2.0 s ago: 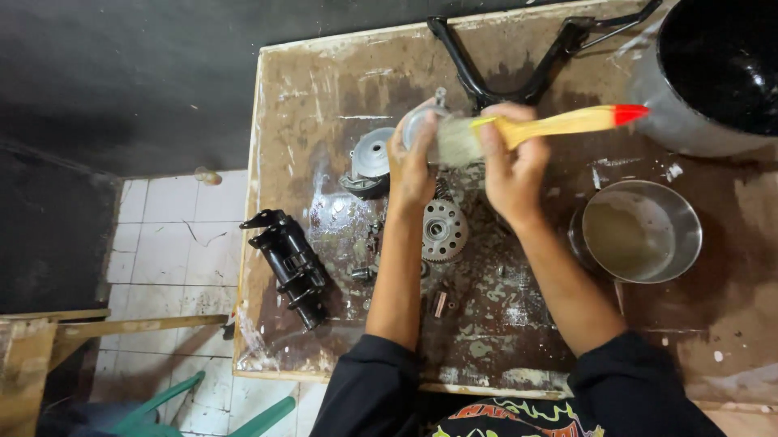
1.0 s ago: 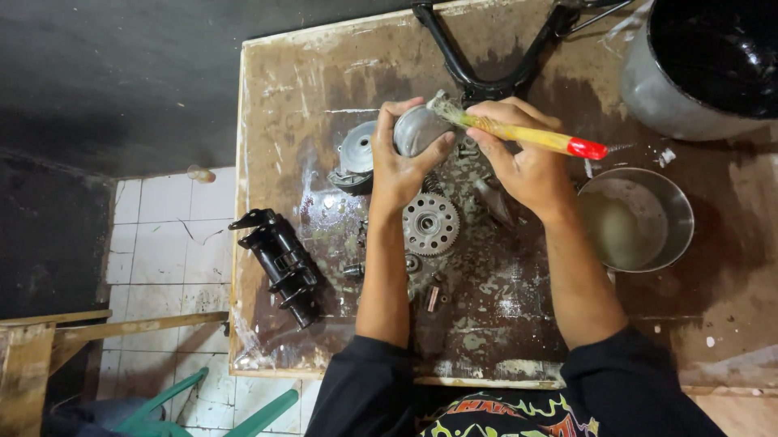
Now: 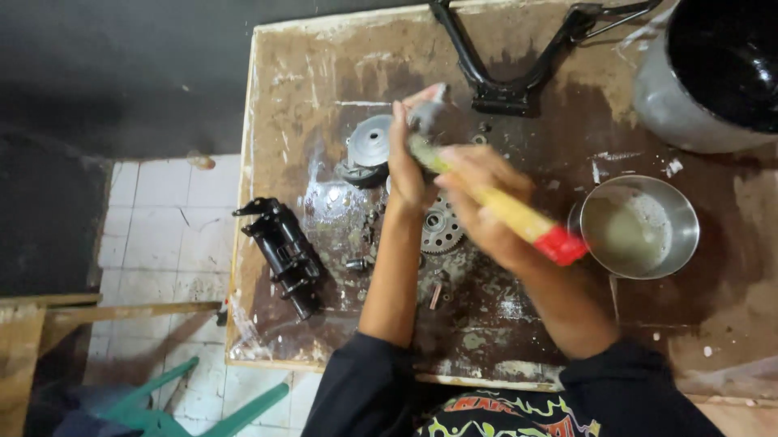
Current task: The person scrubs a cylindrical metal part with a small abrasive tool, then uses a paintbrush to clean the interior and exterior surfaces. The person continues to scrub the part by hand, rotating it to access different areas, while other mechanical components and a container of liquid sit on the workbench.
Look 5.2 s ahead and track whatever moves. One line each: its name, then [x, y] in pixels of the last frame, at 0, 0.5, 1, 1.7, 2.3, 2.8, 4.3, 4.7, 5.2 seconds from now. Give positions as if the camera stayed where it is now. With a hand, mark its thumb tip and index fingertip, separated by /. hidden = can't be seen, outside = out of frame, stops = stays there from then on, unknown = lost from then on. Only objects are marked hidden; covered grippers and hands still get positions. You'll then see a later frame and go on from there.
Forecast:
round grey metal housing with mounting ears: [424, 119] [440, 122] [438, 137] [444, 136] [448, 141] [445, 137] [466, 155] [465, 142] [460, 152]
yellow paintbrush with red tip: [498, 204] [514, 200] [526, 174] [533, 162] [544, 183] [541, 179] [577, 196] [568, 204] [567, 185]
left hand: [393, 106]/[436, 89] [410, 109]/[440, 87] [405, 116]/[449, 95] [417, 121]/[450, 114] [421, 120]/[461, 114] [406, 122]/[448, 106] [444, 146]/[468, 136] [429, 134]/[459, 116] [433, 131]/[461, 118]
right hand: [436, 184]/[442, 160] [456, 181]/[457, 162] [464, 166]/[468, 142] [472, 153]/[477, 135] [497, 150]/[503, 138] [480, 158]/[489, 141] [514, 163]/[530, 150] [498, 179]/[512, 163] [512, 154]/[523, 140]

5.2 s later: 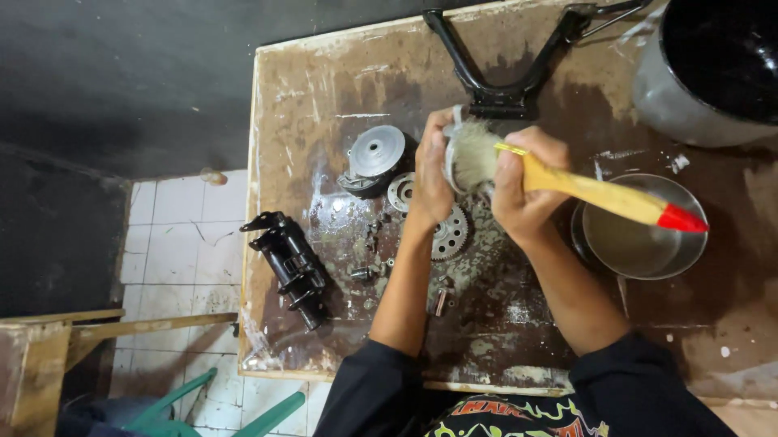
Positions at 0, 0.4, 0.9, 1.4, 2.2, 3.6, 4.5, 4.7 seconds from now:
round grey metal housing with mounting ears: [463, 153] [455, 140] [461, 147] [471, 158] [463, 147] [444, 150] [443, 133] [436, 130]
yellow paintbrush with red tip: [571, 185] [534, 205] [564, 189] [595, 182] [547, 209] [588, 182] [558, 163] [538, 173]
left hand: [435, 133]/[464, 118] [420, 123]/[450, 120] [431, 126]/[458, 129] [442, 129]/[474, 131] [424, 136]/[456, 145] [400, 137]/[428, 119] [445, 123]/[442, 112] [415, 122]/[420, 106]
right hand: [515, 154]/[525, 140] [467, 176]/[477, 161] [497, 162]/[506, 151] [541, 141]/[546, 131] [490, 184]/[476, 171] [511, 142]/[529, 130] [497, 142]/[497, 129] [476, 157]/[481, 136]

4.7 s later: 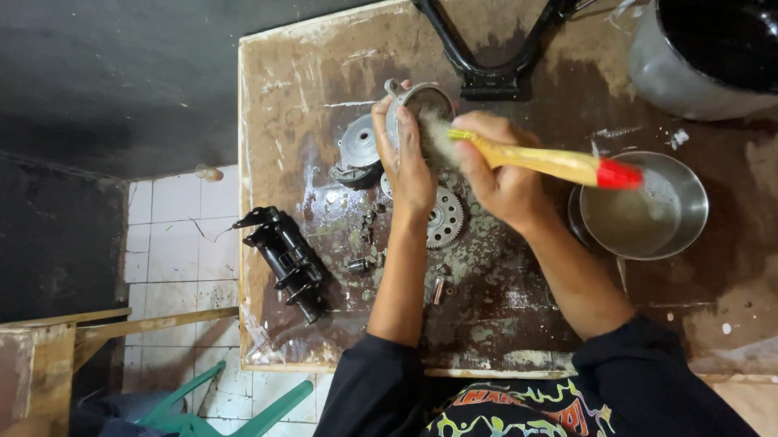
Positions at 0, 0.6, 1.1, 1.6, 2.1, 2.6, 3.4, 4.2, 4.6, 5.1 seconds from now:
round grey metal housing with mounting ears: [421, 118] [407, 120] [416, 126] [423, 122] [443, 132] [415, 110] [381, 108] [408, 109] [416, 109] [419, 109]
yellow paintbrush with red tip: [529, 158] [498, 175] [526, 149] [528, 146] [519, 162] [627, 115] [608, 90] [607, 177] stops
small folded piece of sandpaper: [494, 190] [494, 190] [494, 190] [494, 190] [494, 190] [494, 190] [494, 190] [494, 190] [480, 186] [616, 202]
left hand: [397, 110]/[402, 92] [361, 127]/[392, 98] [374, 115]/[406, 93] [382, 110]/[420, 103] [406, 115]/[443, 112] [422, 112]/[425, 95] [407, 117]/[373, 88] [382, 120]/[385, 78] [386, 125]/[400, 75] [399, 120]/[406, 79]
right hand: [463, 145]/[467, 122] [439, 164]/[445, 143] [461, 142]/[466, 128] [458, 147]/[463, 138] [448, 160]/[457, 142] [556, 95]/[563, 82] [587, 93]/[617, 70] [559, 202]/[569, 183] [508, 204]/[516, 185] [636, 236]/[658, 201]

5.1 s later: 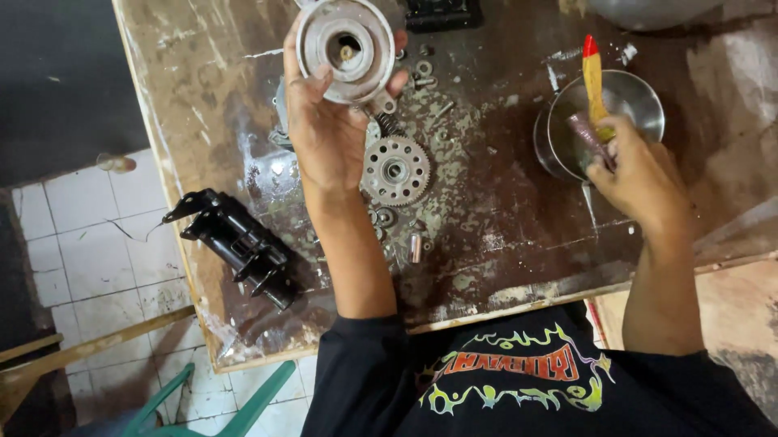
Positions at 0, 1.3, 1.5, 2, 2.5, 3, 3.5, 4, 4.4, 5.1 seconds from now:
round grey metal housing with mounting ears: [345, 50] [403, 41] [403, 40] [394, 68] [385, 68] [394, 72] [393, 74] [394, 80] [398, 70] [401, 71]
small folded piece of sandpaper: [590, 137] [430, 81] [408, 89] [418, 92] [401, 105] [391, 111] [405, 113] [397, 118] [400, 117] [405, 121]
left hand: [322, 69]/[320, 10] [362, 60]/outside [361, 69]/outside [325, 93]/[374, 8] [311, 79]/[362, 11] [328, 87]/[379, 16] [315, 56]/[381, 26] [335, 69]/[384, 29] [342, 62]/[388, 26] [345, 66]/[392, 37]
right hand: [594, 164]/[612, 124] [453, 89]/[457, 75] [438, 101]/[428, 88] [434, 110]/[431, 81] [419, 115]/[418, 92] [410, 117]/[414, 94] [420, 117]/[419, 101] [411, 132]/[417, 109] [413, 119]/[412, 103] [415, 124]/[411, 107]

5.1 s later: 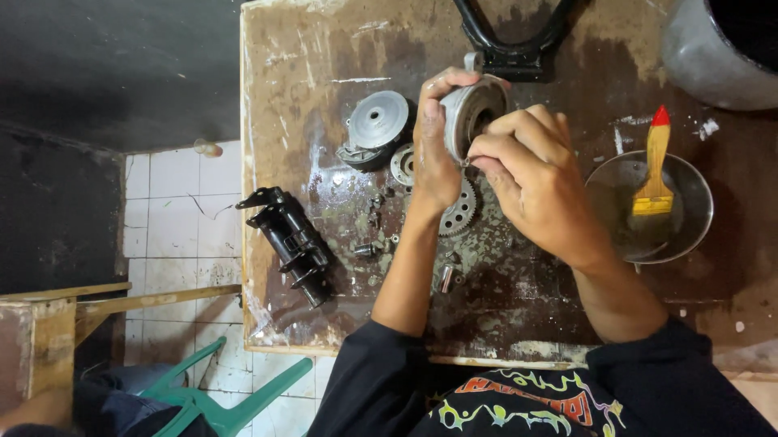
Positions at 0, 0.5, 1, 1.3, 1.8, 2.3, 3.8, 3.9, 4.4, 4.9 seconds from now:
round grey metal housing with mounting ears: [473, 117] [462, 121] [460, 113] [451, 111] [446, 112] [454, 109] [461, 114] [463, 114] [459, 114] [454, 111]
small folded piece of sandpaper: [468, 161] [474, 158] [461, 155] [468, 147] [455, 150] [451, 145] [472, 146] [471, 146] [464, 138] [451, 142]
left hand: [426, 106]/[471, 87] [409, 102]/[455, 86] [414, 100]/[455, 86] [401, 97]/[442, 76] [399, 102]/[433, 80] [411, 97]/[445, 75] [413, 88]/[457, 73] [418, 88]/[460, 75] [408, 87]/[452, 77] [402, 100]/[439, 80]
right hand: [475, 163]/[475, 149] [479, 165]/[478, 147] [468, 153]/[467, 145] [475, 144]/[474, 137] [471, 145]/[460, 140] [456, 147]/[454, 140] [477, 149]/[474, 140] [478, 149]/[473, 142] [472, 144]/[477, 135] [457, 166]/[453, 151]

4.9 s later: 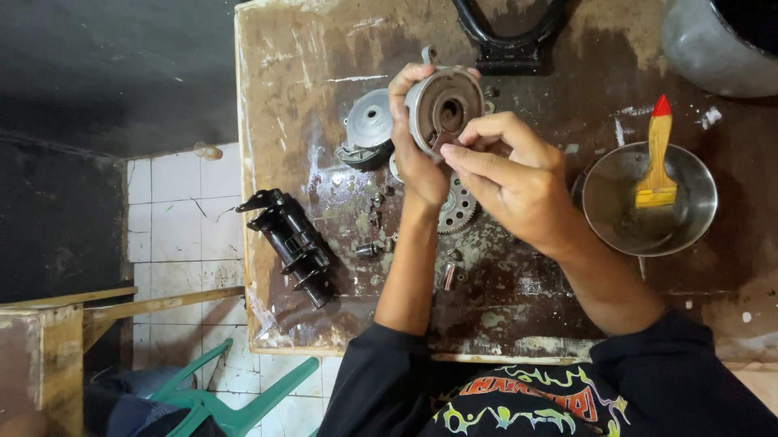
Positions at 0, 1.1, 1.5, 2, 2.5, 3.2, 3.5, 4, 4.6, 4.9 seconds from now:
round grey metal housing with mounting ears: [445, 112] [442, 134] [436, 142] [431, 141] [433, 143] [438, 145] [461, 136] [457, 136] [466, 140] [461, 143]
small folded piece of sandpaper: [442, 143] [442, 166] [438, 177] [444, 176] [443, 174] [442, 179] [446, 164] [445, 167] [453, 165] [455, 163]
left hand: [392, 103]/[428, 81] [391, 122]/[448, 103] [378, 133]/[435, 115] [371, 133]/[427, 110] [381, 146]/[426, 117] [384, 128]/[435, 116] [421, 106]/[479, 111] [417, 115]/[465, 107] [426, 120]/[470, 106] [424, 140]/[458, 115]
right hand: [449, 167]/[444, 153] [452, 178]/[454, 162] [444, 184]/[451, 171] [455, 182]/[458, 166] [456, 179]/[457, 165] [457, 187]/[455, 175] [452, 175]/[454, 163] [450, 175]/[454, 165] [460, 179]/[465, 170] [464, 166]/[473, 158]

